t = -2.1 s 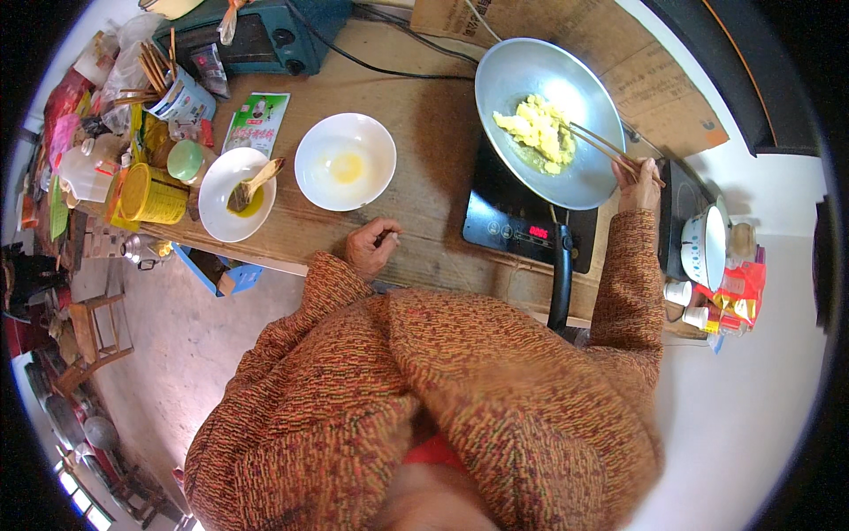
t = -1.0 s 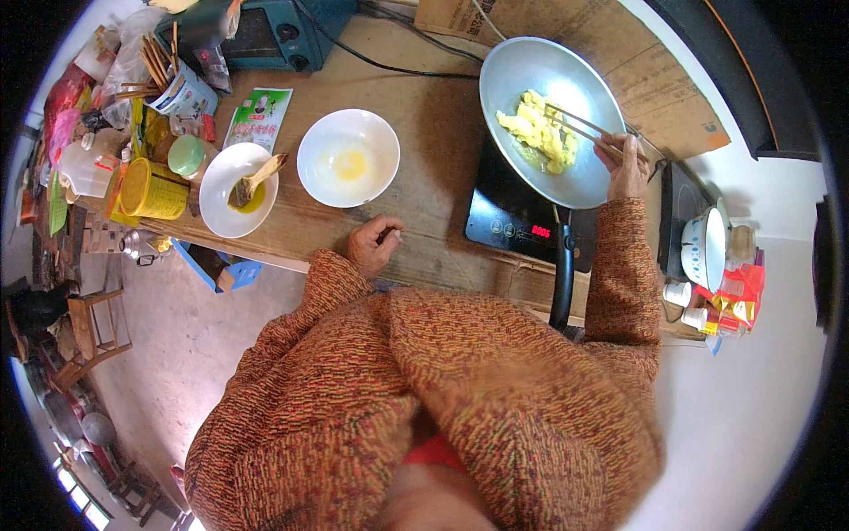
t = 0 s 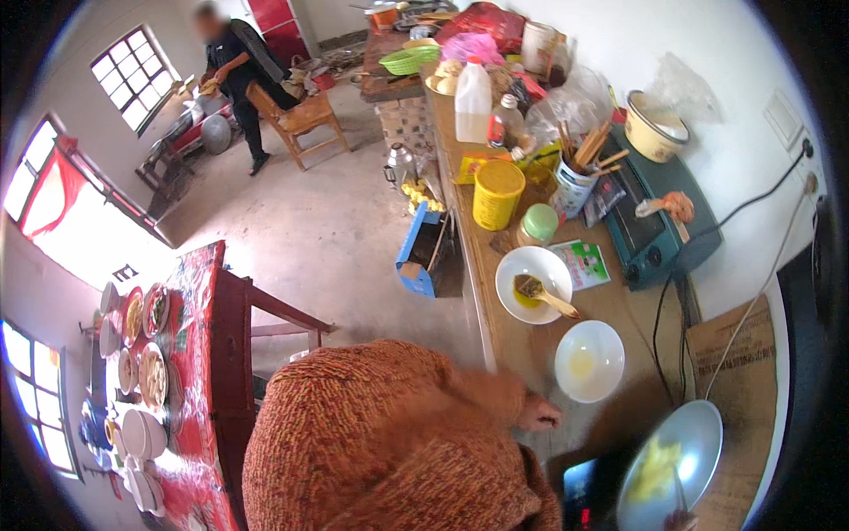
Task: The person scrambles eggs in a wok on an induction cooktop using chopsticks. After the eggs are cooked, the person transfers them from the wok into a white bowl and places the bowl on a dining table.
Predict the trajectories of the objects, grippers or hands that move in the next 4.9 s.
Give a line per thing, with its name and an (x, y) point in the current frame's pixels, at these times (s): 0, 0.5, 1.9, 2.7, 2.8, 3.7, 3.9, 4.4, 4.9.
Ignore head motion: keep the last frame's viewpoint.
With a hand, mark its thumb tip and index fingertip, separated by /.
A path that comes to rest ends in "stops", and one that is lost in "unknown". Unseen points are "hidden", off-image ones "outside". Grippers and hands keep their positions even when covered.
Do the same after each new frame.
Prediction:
pair of wooden chopsticks: (681, 494) hidden (648, 493) outside (644, 530) (653, 497) (666, 517) (677, 497) (682, 508)
yellow scrambled eggs: (655, 470) hidden (657, 467) (657, 472) (657, 472) (666, 459) stops
right hand: (675, 484)/(675, 476) (670, 375)/(671, 367) (654, 521)/(649, 514) outside outside (642, 522)/(641, 521) outside (683, 520)/(675, 516) (691, 530)/(683, 525)

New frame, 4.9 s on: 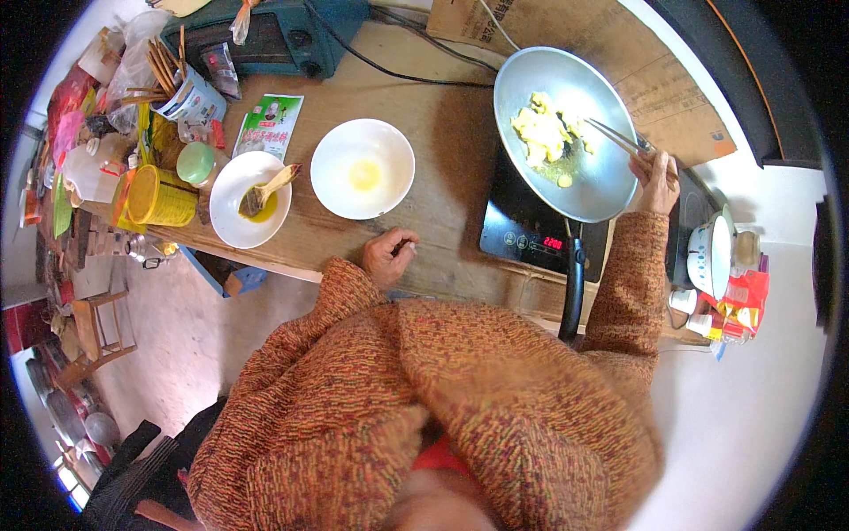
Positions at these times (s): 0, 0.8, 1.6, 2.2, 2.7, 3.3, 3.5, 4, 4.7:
pair of wooden chopsticks: (627, 145) (621, 155) (618, 189) (591, 121) (634, 203) (637, 174) (618, 162) (623, 178) (609, 167)
yellow scrambled eggs: (544, 131) (545, 139) (562, 149) (561, 149) (566, 155) (559, 133) stops
right hand: (664, 153)/(650, 155) (656, 159)/(641, 162) (658, 205)/(646, 203) (617, 119)/(603, 122) (674, 203)/(660, 209) (670, 181)/(657, 180) (645, 168)/(633, 169) (661, 187)/(646, 188) (642, 174)/(630, 177)

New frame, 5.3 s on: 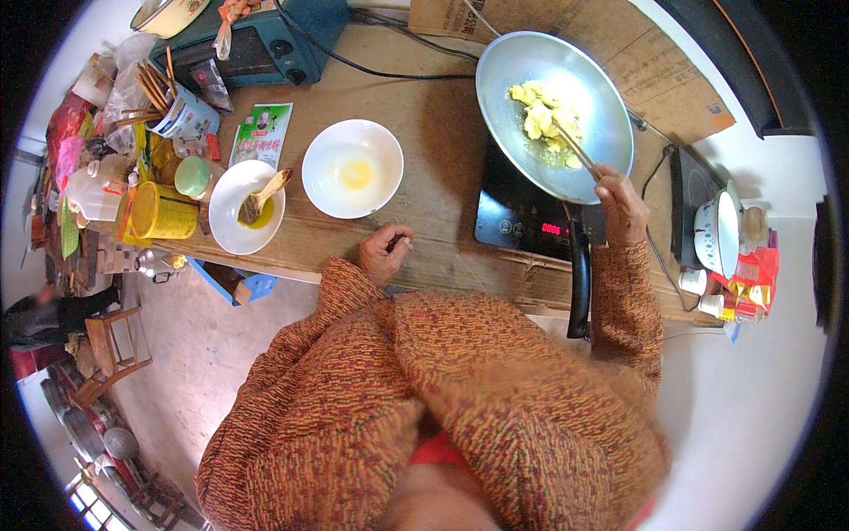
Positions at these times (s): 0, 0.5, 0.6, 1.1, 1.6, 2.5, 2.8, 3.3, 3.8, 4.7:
pair of wooden chopsticks: (584, 158) (569, 181) (569, 176) (606, 176) (632, 166) (595, 94) (595, 115) (604, 119) (593, 110) (614, 161)
right hand: (597, 183)/(601, 182) (577, 212)/(583, 206) (577, 205)/(581, 198) (628, 192)/(622, 190) (661, 170)/(651, 169) (628, 95)/(616, 98) (627, 109)/(615, 114) (639, 119)/(626, 122) (620, 105)/(607, 109) (649, 163)/(635, 168)

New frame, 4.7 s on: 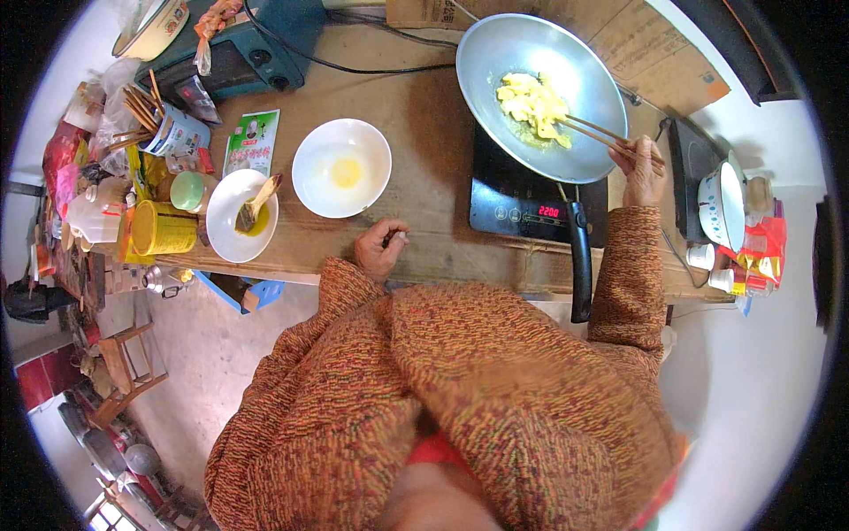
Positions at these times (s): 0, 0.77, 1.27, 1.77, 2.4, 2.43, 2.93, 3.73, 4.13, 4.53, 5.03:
pair of wooden chopsticks: (609, 138) (586, 125) (589, 121) (608, 123) (583, 124) (585, 128) (578, 167) (567, 84) (596, 91) (591, 106) (567, 97)
yellow scrambled eggs: (533, 106) (513, 101) (528, 96) (530, 101) (521, 92) (522, 93) (524, 104) (528, 104) (526, 109) (526, 111) (516, 111)
right hand: (644, 138)/(631, 143) (635, 125)/(616, 131) (602, 127)/(598, 128) (646, 123)/(630, 127) (599, 138)/(598, 140) (598, 143)/(597, 144) (596, 186)/(594, 185) (577, 91)/(571, 89) (621, 97)/(610, 100) (618, 113)/(604, 114) (597, 103)/(580, 104)

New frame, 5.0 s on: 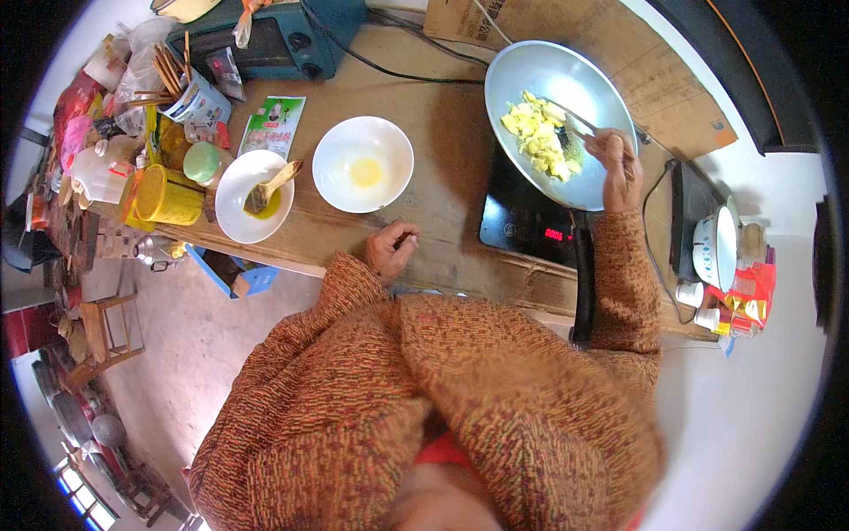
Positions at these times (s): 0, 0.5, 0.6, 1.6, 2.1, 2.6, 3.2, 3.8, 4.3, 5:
pair of wooden chopsticks: (588, 129) (550, 146) (566, 151) (587, 115) (596, 126) (628, 161) (589, 171) (586, 183) (587, 179) (610, 177)
yellow scrambled eggs: (539, 135) (542, 134) (547, 138) (553, 139) (556, 144) (556, 147) (548, 140) (553, 139) stops
right hand: (615, 139)/(598, 137) (601, 157)/(584, 157) (604, 163)/(590, 164) (617, 118)/(603, 121) (635, 132)/(621, 131) (673, 164)/(657, 165) (611, 180)/(599, 184) (594, 200)/(594, 198) (602, 197)/(599, 196) (639, 173)/(626, 178)

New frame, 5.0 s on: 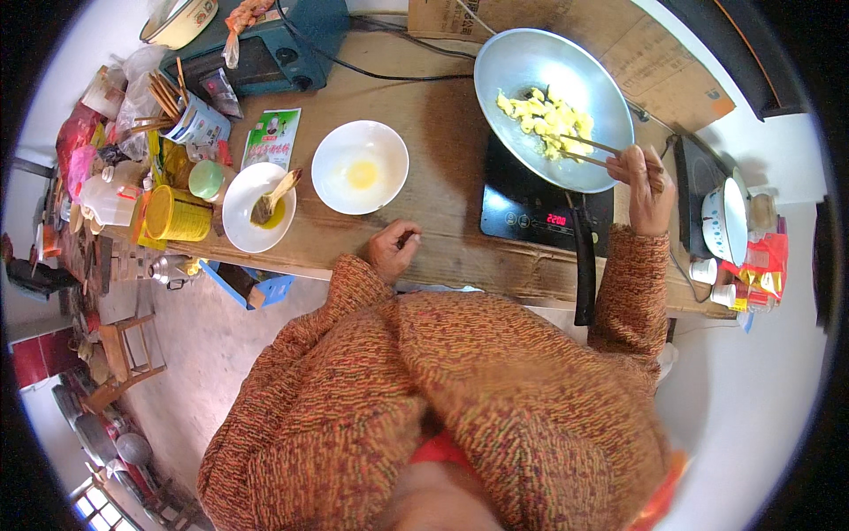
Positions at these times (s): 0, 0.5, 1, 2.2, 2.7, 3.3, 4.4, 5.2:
pair of wooden chopsticks: (605, 155) (598, 134) (577, 121) (619, 170) (591, 167) (585, 164) (613, 183) (617, 161)
left hand: (416, 240)/(417, 232) (416, 240)/(418, 232) (416, 237)/(417, 231) (411, 239)/(413, 233) (410, 239)/(412, 232) (415, 244)/(416, 235) (388, 262)/(390, 247) (384, 265)/(386, 249)
right hand: (633, 148)/(621, 155) (632, 134)/(619, 139) (606, 122)/(595, 126) (650, 175)/(635, 176) (619, 182)/(609, 181) (612, 188)/(609, 188) (666, 205)/(645, 200) (651, 162)/(637, 165)

